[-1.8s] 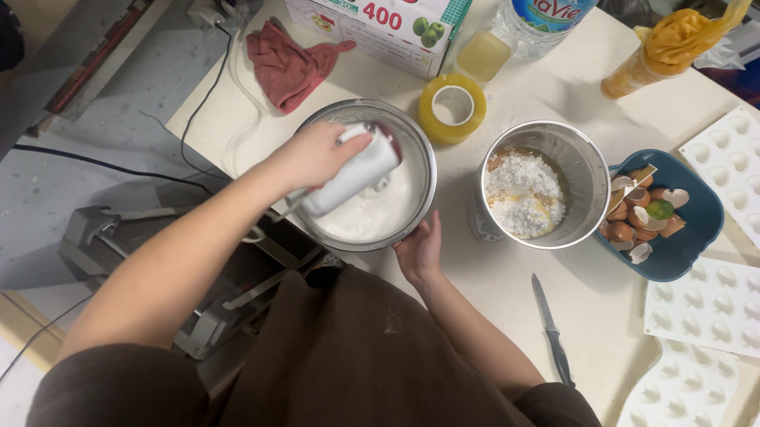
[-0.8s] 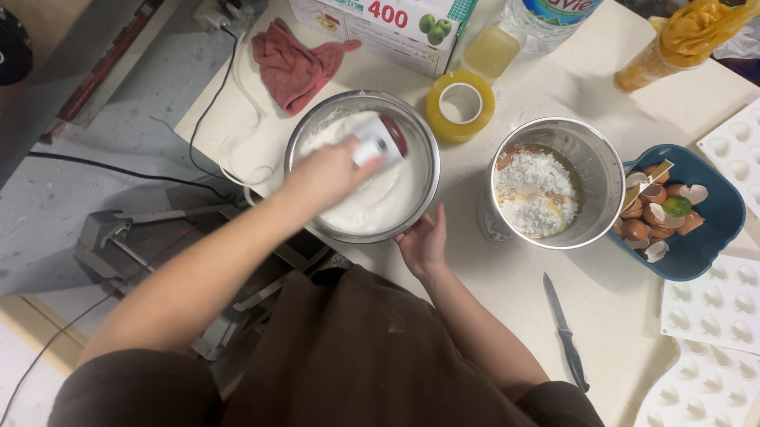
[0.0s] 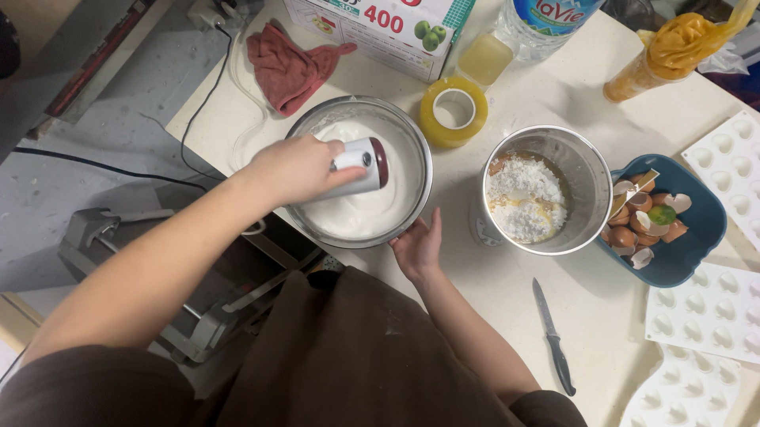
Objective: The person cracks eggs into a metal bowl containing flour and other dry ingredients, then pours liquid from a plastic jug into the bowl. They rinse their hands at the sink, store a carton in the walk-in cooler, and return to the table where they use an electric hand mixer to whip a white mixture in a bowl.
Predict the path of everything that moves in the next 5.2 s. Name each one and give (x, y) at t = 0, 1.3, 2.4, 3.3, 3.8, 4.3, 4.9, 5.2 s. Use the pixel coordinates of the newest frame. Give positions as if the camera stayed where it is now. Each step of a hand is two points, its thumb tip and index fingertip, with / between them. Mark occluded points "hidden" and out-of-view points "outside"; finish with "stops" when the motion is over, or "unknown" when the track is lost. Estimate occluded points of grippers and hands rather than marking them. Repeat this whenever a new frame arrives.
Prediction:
white electric hand mixer: (344, 170) (342, 169) (308, 159) (330, 188) (290, 178) (300, 190) (293, 199) (275, 201)
left hand: (362, 176)/(338, 161) (331, 147)/(337, 171) (260, 118)/(293, 160) (315, 153)/(324, 186) (239, 151)/(263, 200) (261, 165)/(287, 195) (246, 175)/(282, 203) (198, 185)/(255, 215)

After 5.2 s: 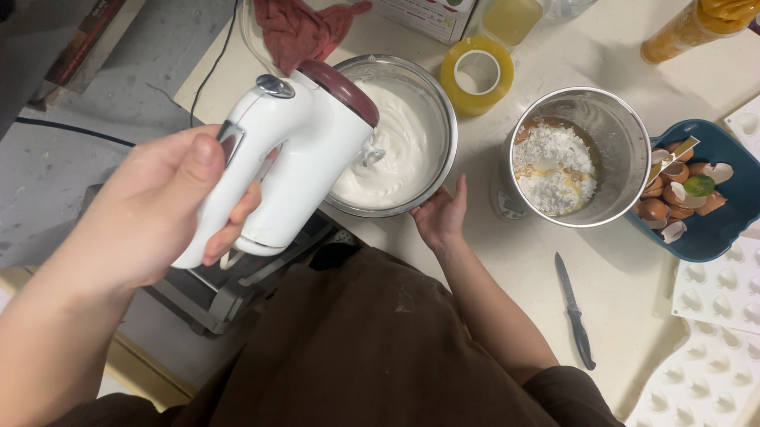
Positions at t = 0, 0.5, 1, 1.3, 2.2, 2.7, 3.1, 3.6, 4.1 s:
white electric hand mixer: (291, 157) (294, 163) (329, 169) (287, 174) (283, 169) (351, 176) (300, 166) (296, 130) (322, 114)
left hand: (208, 135)/(269, 173) (216, 150)/(268, 182) (298, 141)/(316, 172) (208, 157)/(265, 185) (200, 150)/(258, 184) (324, 150)/(337, 176) (212, 152)/(276, 176) (216, 59)/(287, 109) (286, 20)/(322, 61)

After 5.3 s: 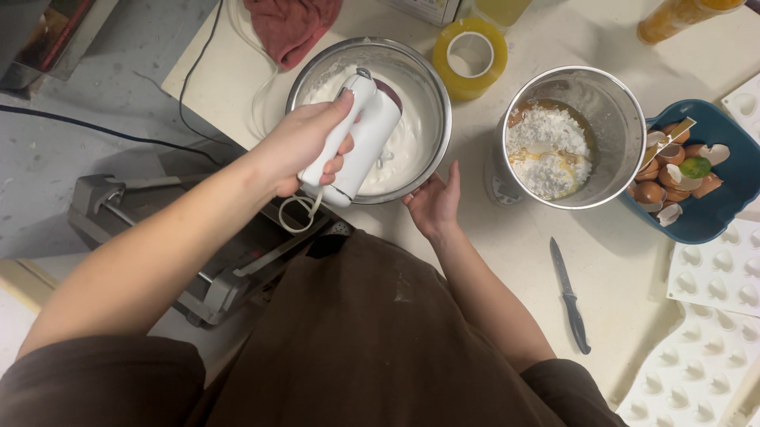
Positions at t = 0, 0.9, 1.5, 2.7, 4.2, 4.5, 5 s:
white electric hand mixer: (354, 136) (298, 115) (356, 129) (349, 122) (334, 119) (320, 123) (358, 118)
left hand: (348, 89)/(362, 120) (220, 47)/(300, 102) (336, 71)/(365, 110) (300, 57)/(354, 108) (335, 109)/(335, 137) (329, 92)/(326, 124) (352, 96)/(346, 126)
right hand: (456, 162)/(414, 161) (457, 163)/(414, 164) (458, 165)/(416, 164) (456, 165)/(414, 166) (455, 161)/(418, 159) (462, 161)/(423, 158) (484, 162)/(450, 156)

